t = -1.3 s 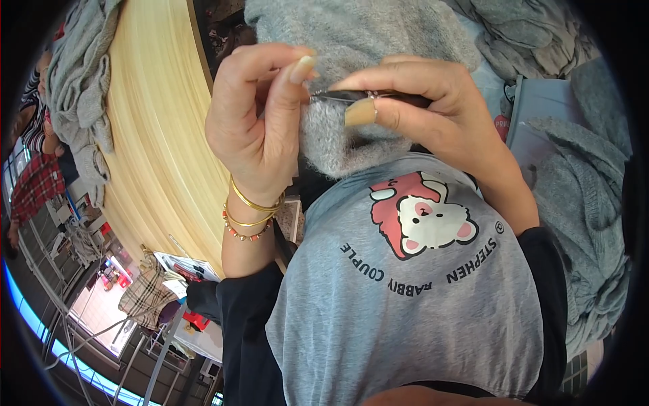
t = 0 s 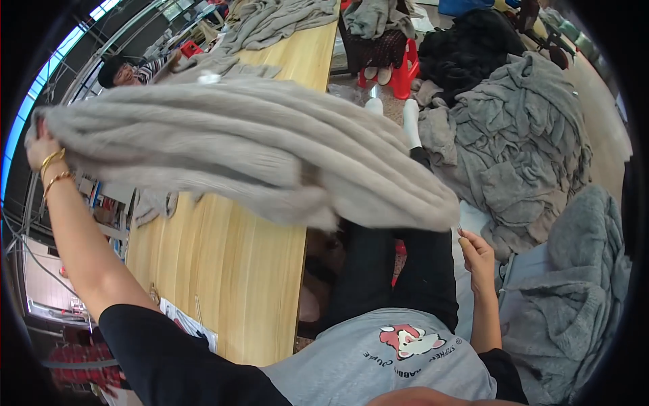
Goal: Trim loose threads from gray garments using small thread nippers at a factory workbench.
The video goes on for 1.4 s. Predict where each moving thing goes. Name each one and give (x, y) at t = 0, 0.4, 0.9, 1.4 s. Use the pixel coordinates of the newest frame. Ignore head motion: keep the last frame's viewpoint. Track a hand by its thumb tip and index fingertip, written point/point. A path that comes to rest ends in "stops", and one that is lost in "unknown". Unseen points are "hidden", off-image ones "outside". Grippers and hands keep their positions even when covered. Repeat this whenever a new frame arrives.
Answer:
gray knit garment: (253, 147) (251, 111) (403, 124) (403, 124)
small black thread nippers: (461, 233) (479, 231) hidden hidden
left hand: (48, 124)/(45, 123) (183, 101)/(187, 92) (421, 163)/(426, 157) (399, 173)/(404, 169)
right hand: (462, 239)/(460, 231) (479, 238)/(476, 229) unknown

